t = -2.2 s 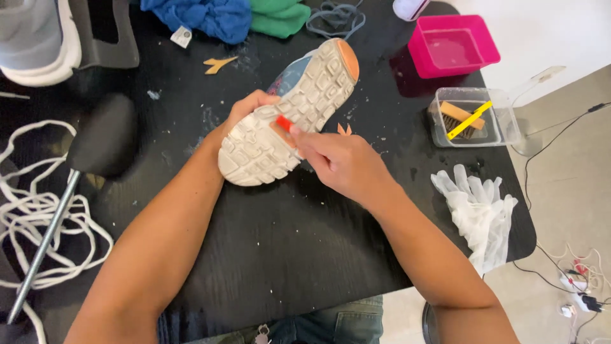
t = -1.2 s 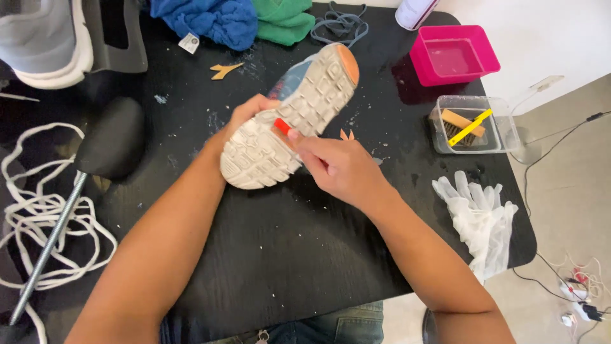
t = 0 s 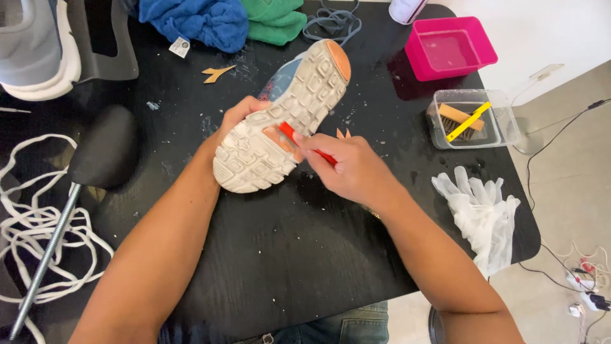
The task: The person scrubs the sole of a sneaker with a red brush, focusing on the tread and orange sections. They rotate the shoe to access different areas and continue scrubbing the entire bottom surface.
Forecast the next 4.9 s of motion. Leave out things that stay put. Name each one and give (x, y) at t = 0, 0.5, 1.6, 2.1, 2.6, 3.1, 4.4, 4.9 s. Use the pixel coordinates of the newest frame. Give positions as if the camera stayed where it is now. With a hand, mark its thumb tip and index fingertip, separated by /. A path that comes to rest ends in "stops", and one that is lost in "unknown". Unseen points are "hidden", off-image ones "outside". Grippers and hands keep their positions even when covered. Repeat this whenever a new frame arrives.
blue sneaker with white and orange sole: (283, 117) (287, 121) (282, 118) (280, 116) (282, 116) (282, 110) (280, 118) (293, 124)
red brush: (313, 149) (308, 142) (331, 146) (316, 157) (306, 152) (316, 154) stops
left hand: (284, 100)/(295, 123) (288, 104)/(296, 123) (294, 102)/(301, 126) (288, 102)/(295, 122) (284, 105)/(291, 122) (279, 104)/(285, 120) (283, 116)/(288, 135) (296, 112)/(301, 128)
right hand: (309, 149)/(297, 154) (301, 144)/(290, 149) (321, 146)/(313, 143) (312, 159)/(301, 161) (301, 155)/(288, 156) (311, 154)/(303, 160) (316, 157)/(309, 165) (309, 156)/(300, 161)

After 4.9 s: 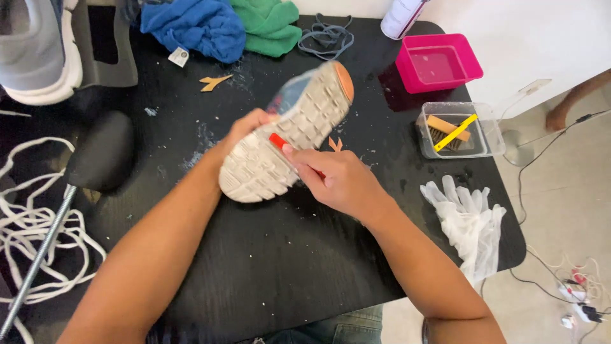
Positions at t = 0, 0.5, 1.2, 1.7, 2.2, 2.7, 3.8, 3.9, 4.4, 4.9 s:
blue sneaker with white and orange sole: (285, 133) (283, 133) (279, 130) (285, 157) (273, 106) (263, 168) (269, 186) (268, 186) (263, 176) (265, 193)
red brush: (305, 162) (305, 164) (314, 164) (385, 111) (374, 125) (300, 159) (305, 212) (307, 205) (302, 212) (332, 156)
left hand: (289, 121)/(294, 136) (288, 123)/(293, 136) (279, 122)/(284, 132) (278, 140)/(290, 155) (185, 77)/(280, 111) (256, 149)/(263, 141) (276, 161)/(281, 153) (275, 158)/(280, 154) (264, 146)/(265, 155) (255, 144)/(283, 173)
right hand: (300, 163)/(291, 168) (300, 163)/(290, 166) (306, 162)/(298, 172) (361, 117)/(375, 116) (340, 131)/(368, 123) (312, 157)/(308, 177) (290, 216)/(296, 219) (293, 206)/(296, 210) (288, 216)/(294, 226) (331, 164)/(323, 156)

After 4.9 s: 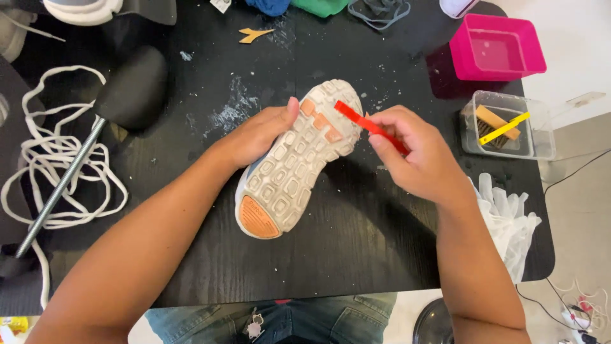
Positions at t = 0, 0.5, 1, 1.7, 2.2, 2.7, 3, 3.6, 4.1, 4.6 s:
blue sneaker with white and orange sole: (298, 156) (272, 81) (246, 80) (275, 97) (266, 96) (276, 103) (264, 95) (284, 111) (278, 107) (268, 100)
red brush: (374, 128) (360, 112) (335, 143) (351, 153) (346, 158) (320, 146) (323, 156) (326, 142) (325, 146) (322, 151)
left hand: (297, 100)/(319, 138) (262, 81)/(258, 50) (192, 61)/(227, 35) (278, 110)/(276, 77) (264, 84)/(267, 60) (278, 90)/(285, 67) (259, 86)/(268, 65) (289, 113)/(284, 81) (283, 105)/(285, 76) (269, 94)/(264, 67)
right hand: (372, 136)/(364, 127) (369, 121)/(363, 142) (344, 155)/(335, 146) (371, 163)/(347, 154) (354, 165)/(331, 154) (337, 164)/(321, 150) (344, 171)/(323, 162) (344, 163)/(326, 154) (343, 167)/(325, 160) (343, 172)/(323, 170)

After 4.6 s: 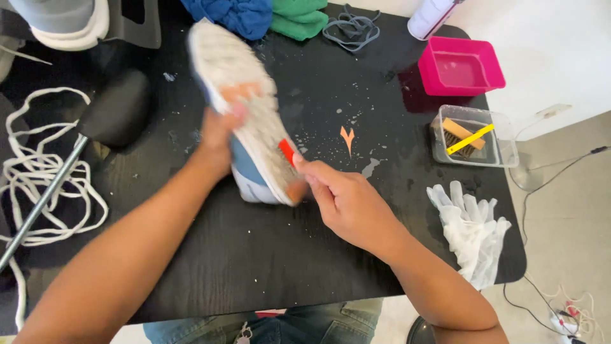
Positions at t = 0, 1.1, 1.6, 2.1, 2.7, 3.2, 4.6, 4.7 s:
blue sneaker with white and orange sole: (248, 117) (244, 113) (246, 116) (242, 116) (250, 113) (310, 63) (311, 74) (311, 74)
red brush: (296, 162) (281, 161) (271, 164) (257, 154) (404, 148) (539, 163) (339, 128) (338, 130)
left hand: (248, 111)/(244, 86) (240, 103)/(243, 75) (244, 114)/(255, 84) (236, 115)/(256, 90) (235, 117)/(241, 88) (303, 55)/(312, 32) (296, 9)/(329, 33) (299, 8)/(328, 32)
right hand: (316, 181)/(298, 180) (297, 193)/(279, 175) (283, 193)/(272, 182) (270, 188)/(257, 167) (410, 172)/(407, 150) (542, 175)/(532, 170) (337, 136)/(332, 127) (336, 138)/(331, 129)

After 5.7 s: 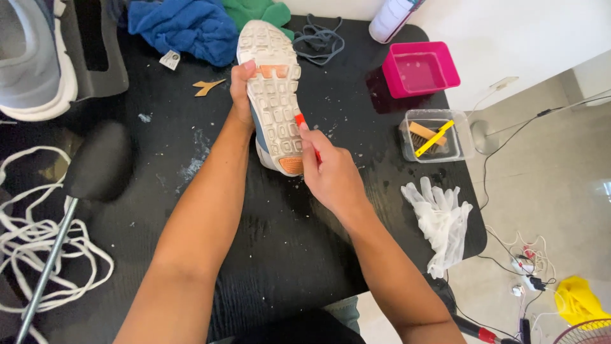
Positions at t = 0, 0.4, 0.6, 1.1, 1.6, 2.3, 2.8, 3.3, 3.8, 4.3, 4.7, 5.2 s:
blue sneaker with white and orange sole: (273, 98) (278, 104) (274, 100) (270, 102) (274, 102) (284, 106) (278, 108) (273, 106) (272, 104) (274, 105) (278, 102) (300, 106)
red brush: (309, 140) (307, 126) (316, 155) (311, 162) (315, 167) (315, 117) (311, 110) (310, 131) (313, 139) (309, 153) (333, 176) (340, 155)
left hand: (251, 64)/(277, 46) (257, 70)/(286, 51) (249, 63)/(276, 44) (244, 66)/(271, 45) (250, 50)/(277, 56) (270, 60)/(294, 65) (263, 57)/(291, 59) (254, 67)/(282, 50) (260, 67)/(287, 68) (255, 62)/(286, 66) (253, 63)/(296, 53) (272, 61)/(299, 57)
right hand: (307, 147)/(300, 138) (305, 131)/(297, 121) (313, 159)/(304, 153) (311, 172)/(304, 164) (315, 176)/(305, 169) (311, 123)/(303, 115) (308, 116)/(301, 109) (307, 135)/(300, 130) (311, 145)/(304, 140) (304, 160)/(297, 157) (328, 184)/(331, 163) (300, 168)/(328, 147)

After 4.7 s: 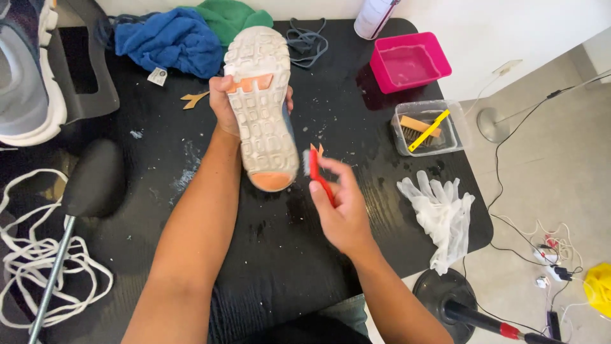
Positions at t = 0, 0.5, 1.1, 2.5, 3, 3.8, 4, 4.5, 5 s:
blue sneaker with white and orange sole: (261, 109) (283, 111) (307, 149) (269, 148) (275, 151) (288, 159) (289, 156) (291, 152) (292, 152)
red brush: (320, 179) (325, 157) (336, 190) (333, 146) (312, 150) (311, 179) (312, 179) (320, 174) (322, 168)
left hand: (231, 73)/(275, 59) (253, 69)/(281, 64) (318, 223)/(250, 129) (274, 182)/(237, 157) (280, 191)/(241, 145) (290, 204)/(259, 158) (292, 203)/(262, 155) (293, 198)/(267, 152) (293, 200)/(270, 155)
right hand: (315, 187)/(318, 165) (285, 172)/(313, 150) (324, 175)/(330, 173) (327, 148)/(324, 136) (305, 153)/(301, 142) (287, 185)/(298, 184) (292, 183)/(302, 186) (302, 178)/(313, 180) (307, 170)/(317, 174)

